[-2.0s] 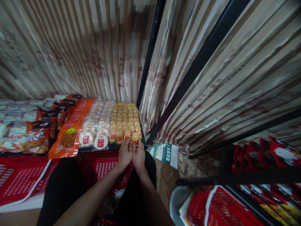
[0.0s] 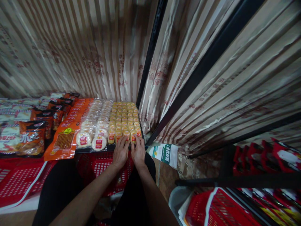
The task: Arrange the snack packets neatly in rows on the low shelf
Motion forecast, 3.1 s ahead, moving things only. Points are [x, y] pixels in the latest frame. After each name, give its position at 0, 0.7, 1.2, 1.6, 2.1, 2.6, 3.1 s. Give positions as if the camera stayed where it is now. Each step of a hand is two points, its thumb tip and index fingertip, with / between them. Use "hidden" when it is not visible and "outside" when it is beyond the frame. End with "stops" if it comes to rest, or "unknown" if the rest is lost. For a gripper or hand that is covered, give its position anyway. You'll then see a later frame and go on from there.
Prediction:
left hand: [127, 147]/[131, 141] [127, 149]/[131, 143] [127, 150]/[130, 141] [128, 151]/[132, 143] [130, 154]/[133, 146] [131, 156]/[133, 148] [130, 157]/[132, 149]
right hand: [133, 142]/[134, 135] [133, 143]/[134, 134] [133, 142]/[134, 135] [134, 144]/[135, 136] [135, 147]/[133, 139] [135, 150]/[132, 141] [134, 150]/[131, 142]

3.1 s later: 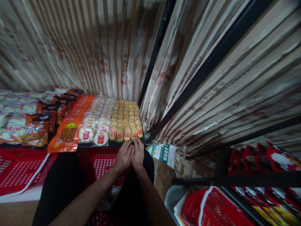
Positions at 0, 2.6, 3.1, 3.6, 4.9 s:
small yellow snack packet with red label: hidden hidden hidden [107, 161] [115, 157]
left hand: [130, 153]/[133, 146] [113, 170]/[114, 170] unknown

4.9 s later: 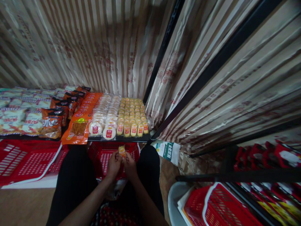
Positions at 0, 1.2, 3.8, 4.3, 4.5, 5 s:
small yellow snack packet with red label: [122, 151] [140, 141] hidden [147, 133] hidden hidden
left hand: [121, 156]/[120, 153] [138, 142]/[137, 138] unknown
right hand: [123, 158]/[121, 152] [140, 148]/[144, 141] [141, 139]/[147, 131] [145, 138]/[149, 130] [146, 133]/[149, 127] [147, 128]/[148, 125]

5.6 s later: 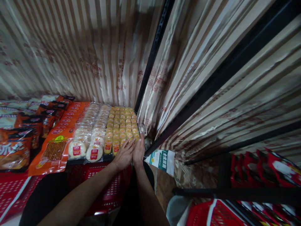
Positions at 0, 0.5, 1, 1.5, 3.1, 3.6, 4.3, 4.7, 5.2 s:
left hand: [136, 154]/[141, 146] [135, 154]/[140, 146] [134, 156]/[139, 146] [133, 157]/[139, 147] [133, 170]/[137, 155] [129, 157]/[131, 146] [127, 158]/[131, 148] [129, 157]/[132, 147] [133, 150]/[138, 141]
right hand: [141, 139]/[140, 134] [142, 137]/[141, 133] [139, 137]/[141, 132] [138, 138]/[141, 132] [136, 143]/[139, 136] [136, 144]/[141, 137] [130, 158]/[138, 148] [131, 158]/[138, 148] [130, 161]/[138, 151]

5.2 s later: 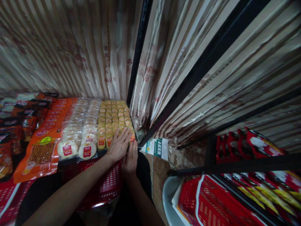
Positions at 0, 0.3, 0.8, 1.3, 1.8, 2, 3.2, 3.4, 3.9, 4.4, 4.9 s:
left hand: [128, 143]/[132, 134] [129, 142]/[132, 133] [128, 142]/[132, 133] [128, 143]/[132, 133] [118, 145]/[122, 135] [111, 147]/[113, 136] [101, 151]/[102, 139] [108, 149]/[110, 137] [114, 144]/[115, 133] [110, 116]/[110, 110] [111, 108]/[112, 103]
right hand: [125, 153]/[132, 143] [125, 155]/[131, 144] [125, 153]/[132, 143] [125, 154]/[130, 143] [125, 153]/[128, 142] [119, 149]/[121, 137] [113, 144]/[115, 134] [120, 138]/[124, 128] [124, 132]/[129, 123] [115, 110]/[118, 103] [115, 104]/[117, 100]

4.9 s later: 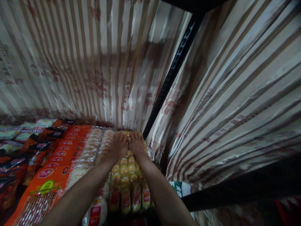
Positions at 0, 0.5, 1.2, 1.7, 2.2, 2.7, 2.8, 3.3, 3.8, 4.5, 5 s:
left hand: [126, 143]/[127, 136] [127, 139]/[128, 134] [129, 142]/[128, 136] [129, 143]/[128, 137] [131, 150]/[130, 143] [131, 151]/[130, 143] [131, 154]/[130, 146] [130, 158]/[129, 150] [133, 166]/[131, 155] [131, 174]/[130, 162] [137, 186]/[136, 170]
right hand: [130, 139]/[132, 133] [129, 135]/[130, 131] [132, 137]/[133, 133] [132, 138]/[134, 133] [133, 144]/[135, 138] [135, 146]/[137, 139] [134, 148]/[137, 142] unknown

